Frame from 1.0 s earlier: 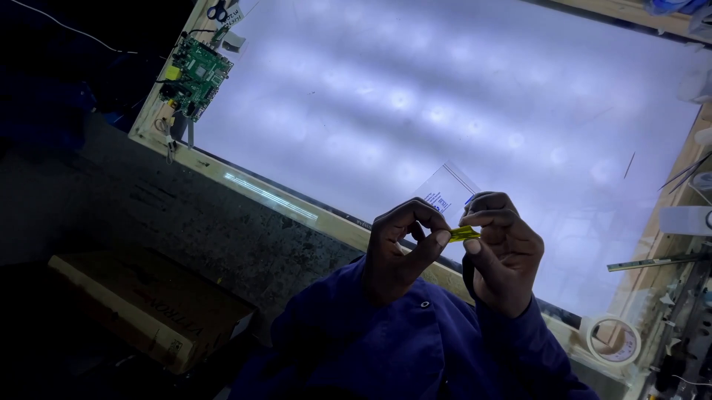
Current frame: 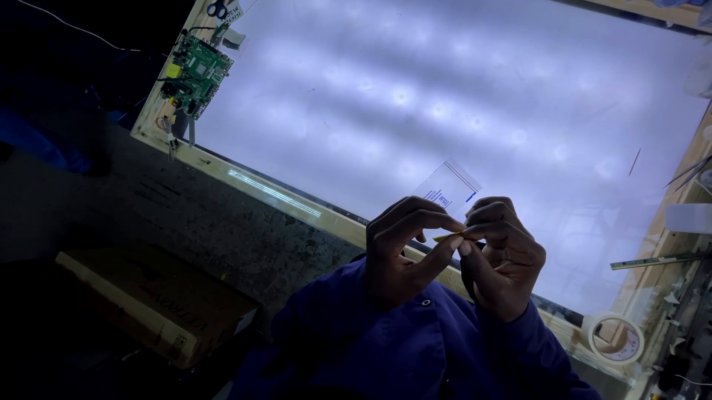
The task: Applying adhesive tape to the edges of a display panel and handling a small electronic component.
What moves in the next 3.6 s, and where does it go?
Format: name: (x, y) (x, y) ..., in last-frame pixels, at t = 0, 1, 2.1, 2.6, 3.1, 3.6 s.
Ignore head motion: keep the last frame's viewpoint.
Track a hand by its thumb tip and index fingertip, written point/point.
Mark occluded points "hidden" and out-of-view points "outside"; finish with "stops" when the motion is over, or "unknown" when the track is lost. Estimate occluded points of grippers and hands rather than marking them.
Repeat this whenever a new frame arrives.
small yellow flexible electronic component: (454, 237) (454, 233) (456, 219) (458, 216) (460, 212) (494, 219)
right hand: (457, 239)/(460, 238) (455, 232)/(459, 237) (468, 217)/(468, 220) unknown

